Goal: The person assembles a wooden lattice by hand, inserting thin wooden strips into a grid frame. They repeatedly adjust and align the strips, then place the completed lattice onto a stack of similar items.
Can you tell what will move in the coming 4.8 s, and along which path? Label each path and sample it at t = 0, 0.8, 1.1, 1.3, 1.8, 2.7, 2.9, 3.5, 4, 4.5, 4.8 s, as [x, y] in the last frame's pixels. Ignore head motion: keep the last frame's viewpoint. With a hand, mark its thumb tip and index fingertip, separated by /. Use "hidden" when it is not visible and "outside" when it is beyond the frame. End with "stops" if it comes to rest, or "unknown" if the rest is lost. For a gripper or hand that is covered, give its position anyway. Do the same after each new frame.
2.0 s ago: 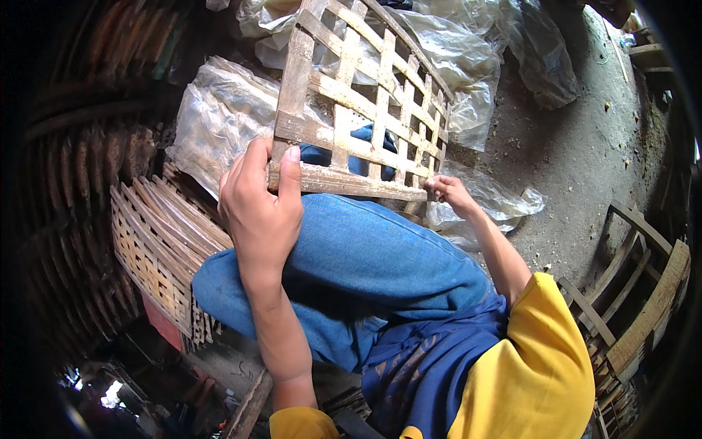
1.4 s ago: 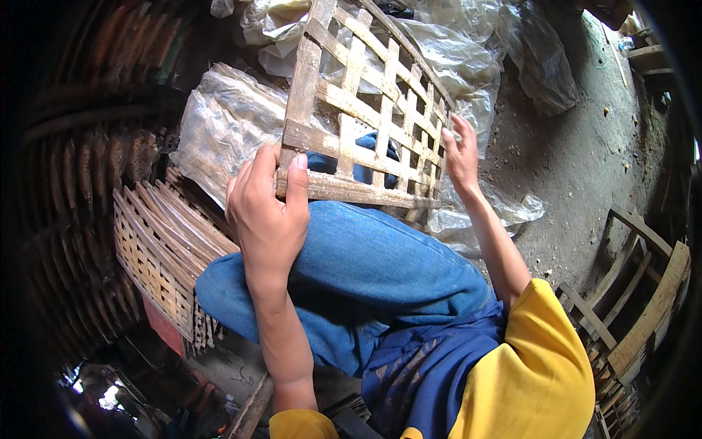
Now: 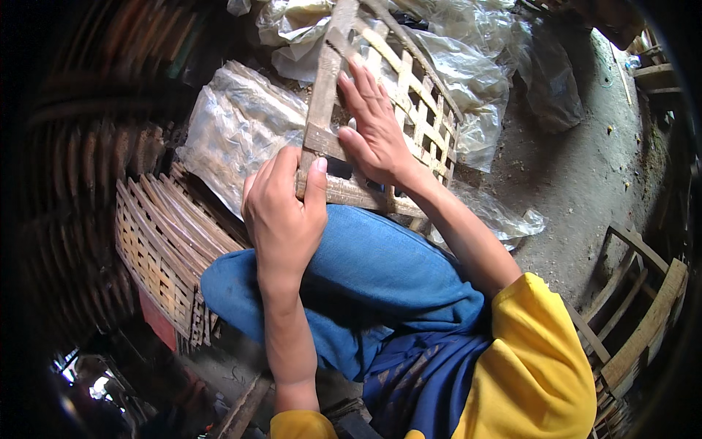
woven wooden lattice panel: [391, 115] [389, 97] [389, 97] [391, 92] [386, 95] [382, 97] [384, 97] [394, 124] [392, 116] stops
left hand: [320, 158]/[304, 162] [323, 155]/[309, 162] [332, 159]/[315, 157] [335, 161]/[316, 153] [328, 166]/[313, 158] [326, 165]/[312, 159] [323, 163]/[309, 158] [311, 160]/[304, 157] [316, 161]/[308, 167] stops
right hand: [335, 133]/[339, 76] [356, 165]/[357, 161] [342, 174]/[349, 180] [341, 172]/[345, 180] [350, 178]/[347, 179] [363, 188]/[349, 185] [357, 192]/[353, 178] [455, 197]/[457, 191] [404, 204]/[394, 193] [403, 198]/[403, 195] [408, 195]/[405, 192]

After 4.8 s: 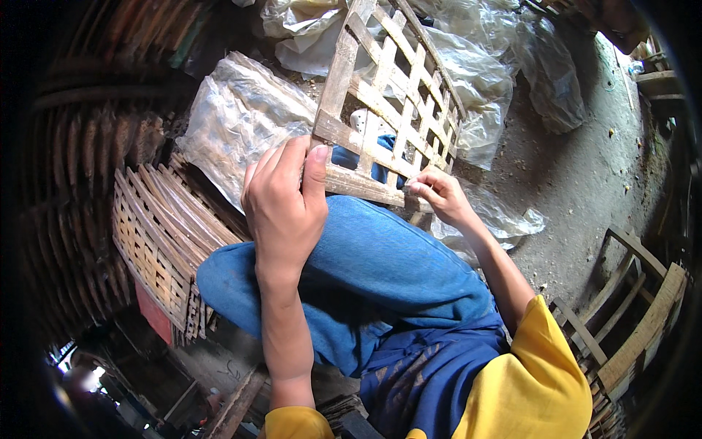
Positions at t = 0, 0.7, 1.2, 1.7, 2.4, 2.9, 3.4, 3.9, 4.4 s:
left hand: [322, 146]/[312, 155] [327, 148]/[316, 149] [326, 147]/[315, 141] [325, 146]/[314, 143] [313, 148]/[309, 152] [305, 151]/[299, 164] [334, 140]/[325, 150] [335, 151]/[325, 156] [310, 151]/[302, 162]
right hand: [412, 189]/[409, 185] [399, 187]/[402, 186] [397, 191]/[393, 186] [438, 162]/[432, 168] [407, 113]/[431, 69] [437, 166]/[451, 152] [362, 96]/[377, 25] [471, 171]/[482, 159] [369, 116]/[375, 81]

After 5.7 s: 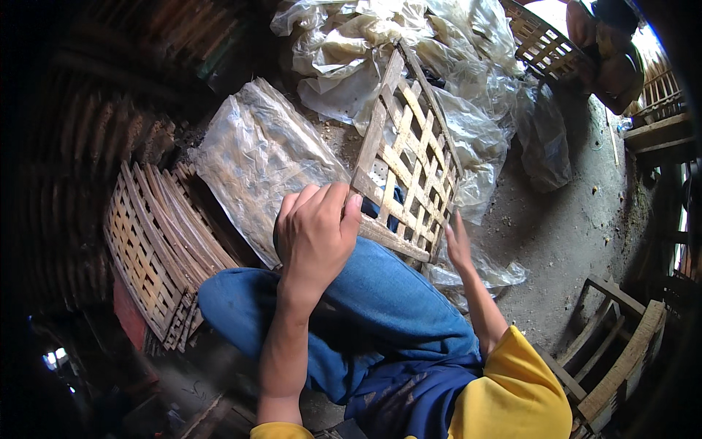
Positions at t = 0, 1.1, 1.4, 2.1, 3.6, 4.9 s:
woven wooden lattice panel: [412, 159] [399, 157] [397, 157] [397, 167] [447, 123] [413, 158]
left hand: [354, 199]/[344, 201] [352, 193]/[344, 194] [352, 198]/[342, 203] [339, 199]/[331, 188] [361, 166]/[346, 171] [351, 177]/[338, 190]
right hand: [446, 227]/[456, 212] [434, 162]/[443, 152] [409, 141]/[421, 104] [433, 238]/[452, 212] [488, 68]/[488, 59] [437, 143]/[443, 131]

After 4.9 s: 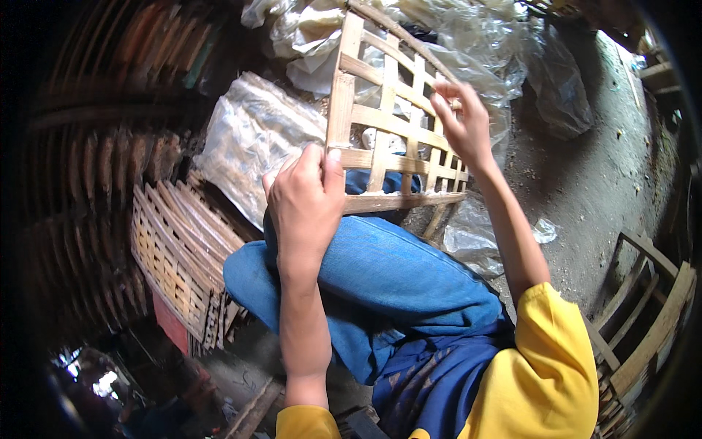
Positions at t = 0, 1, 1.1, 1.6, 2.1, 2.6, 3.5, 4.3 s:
woven wooden lattice panel: [399, 123] [405, 119] [404, 119] [410, 125] [414, 119] [415, 113] [414, 116] [407, 119]
left hand: [334, 157]/[325, 172] [350, 173]/[337, 177] [349, 173]/[336, 177] [345, 165]/[329, 175] [349, 166]/[335, 175] stops
right hand: [432, 101]/[437, 87] [359, 148]/[364, 155] [360, 149]/[365, 155] [476, 175]/[481, 177] [433, 193]/[439, 193] [426, 193]/[431, 196] [439, 182]/[436, 187] [435, 199]/[429, 180]

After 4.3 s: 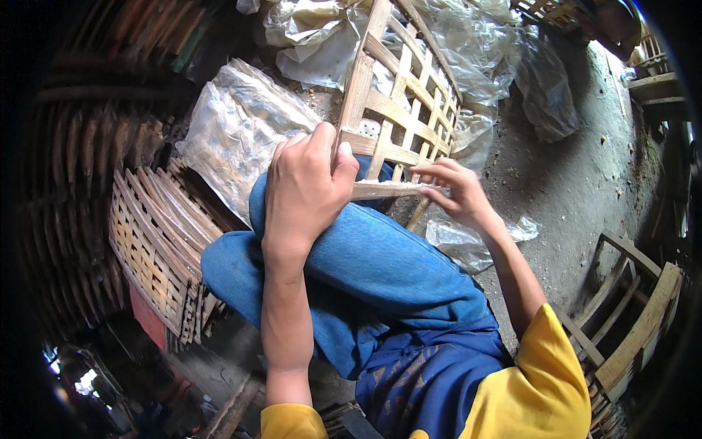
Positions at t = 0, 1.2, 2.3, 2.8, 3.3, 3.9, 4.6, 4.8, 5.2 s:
woven wooden lattice panel: [405, 103] [394, 105] [405, 102] [406, 99] [395, 105] [404, 97] [394, 101] [389, 103] [399, 96]
right hand: [422, 190]/[418, 170] [458, 151]/[451, 155] [420, 183]/[426, 188] [422, 182]/[427, 190] [449, 173]/[452, 176] [406, 167]/[407, 174] [453, 174]/[453, 185] [476, 212]/[486, 197] [389, 115]/[412, 63]

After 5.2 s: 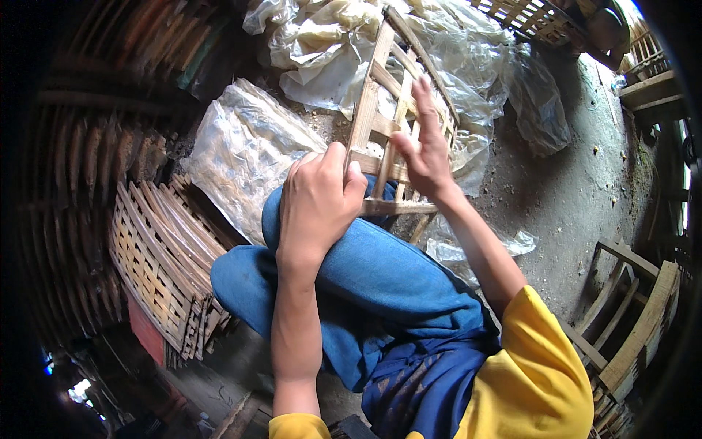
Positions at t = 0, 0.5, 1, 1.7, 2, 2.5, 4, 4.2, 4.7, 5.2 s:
left hand: [352, 165]/[338, 169] [347, 166]/[333, 170] [363, 164]/[348, 166] [364, 160]/[349, 164] [364, 159]/[349, 164] [368, 160]/[353, 164] [362, 158]/[349, 163] [363, 157]/[349, 162] [370, 162]/[357, 170] [364, 166]/[348, 173]
right hand: [393, 138]/[414, 88] [434, 180]/[443, 167] [442, 97]/[453, 102] [438, 78]/[443, 81] [478, 106]/[475, 102] [446, 78]/[456, 82] [419, 61]/[422, 58] [462, 81]/[468, 87] [478, 184]/[483, 181] [428, 67]/[433, 64]

